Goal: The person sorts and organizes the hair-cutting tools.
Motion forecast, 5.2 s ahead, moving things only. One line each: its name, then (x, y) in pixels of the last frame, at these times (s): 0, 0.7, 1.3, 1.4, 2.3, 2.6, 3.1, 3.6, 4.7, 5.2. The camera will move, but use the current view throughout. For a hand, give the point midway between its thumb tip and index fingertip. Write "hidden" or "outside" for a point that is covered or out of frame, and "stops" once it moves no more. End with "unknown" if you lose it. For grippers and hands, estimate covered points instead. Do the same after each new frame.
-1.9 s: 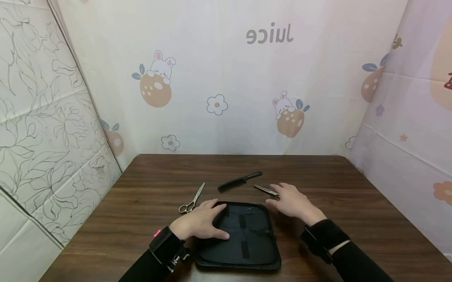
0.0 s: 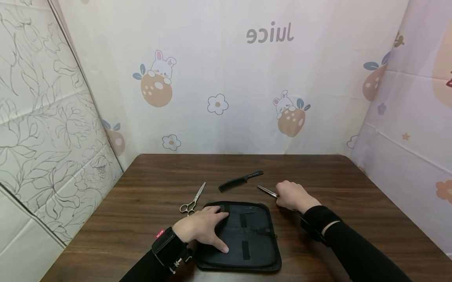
silver thinning scissors: (273, 194) (274, 195) (274, 195) (274, 195) (273, 196) (273, 195) (272, 195) (267, 192) (258, 190) (257, 190)
right hand: (288, 201) (289, 202) (290, 201) (290, 202) (289, 202) (287, 201) (283, 200) (278, 196) (267, 193) (266, 193)

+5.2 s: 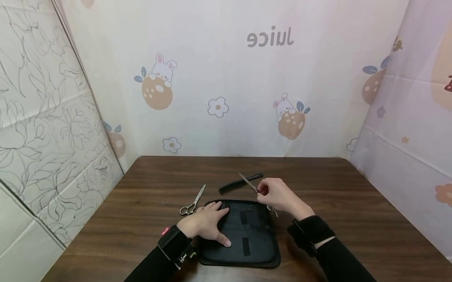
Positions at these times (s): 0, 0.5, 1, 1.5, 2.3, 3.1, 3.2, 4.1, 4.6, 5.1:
silver thinning scissors: (257, 192) (254, 191) (254, 193) (254, 191) (247, 189) (242, 190) (242, 190) (240, 190) (239, 190) (236, 190)
right hand: (266, 195) (263, 195) (263, 196) (262, 194) (256, 192) (251, 196) (250, 196) (248, 193) (247, 192) (252, 197)

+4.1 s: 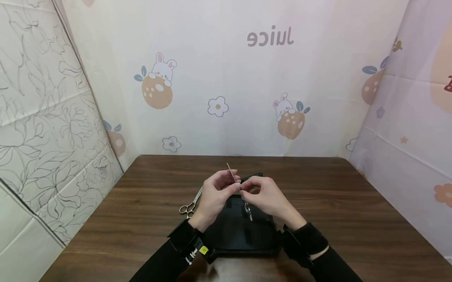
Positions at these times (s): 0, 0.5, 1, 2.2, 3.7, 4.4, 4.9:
silver thinning scissors: (239, 190) (238, 190) (235, 190) (228, 189) stops
left hand: (245, 180) (244, 177) (242, 177) (238, 176) (239, 182) (239, 190) (234, 193)
right hand: (247, 192) (246, 192) (251, 196) (258, 227) (259, 235) stops

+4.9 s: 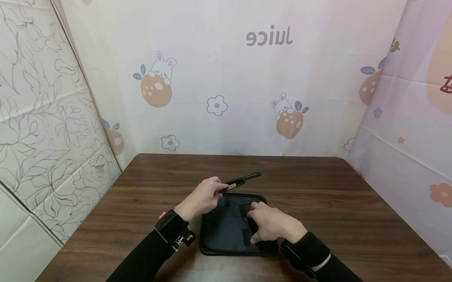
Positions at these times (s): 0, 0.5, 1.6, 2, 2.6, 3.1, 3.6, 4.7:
silver thinning scissors: (223, 190) (221, 194) (218, 200) stops
left hand: (232, 191) (229, 194) (224, 202) (221, 204) (219, 207) stops

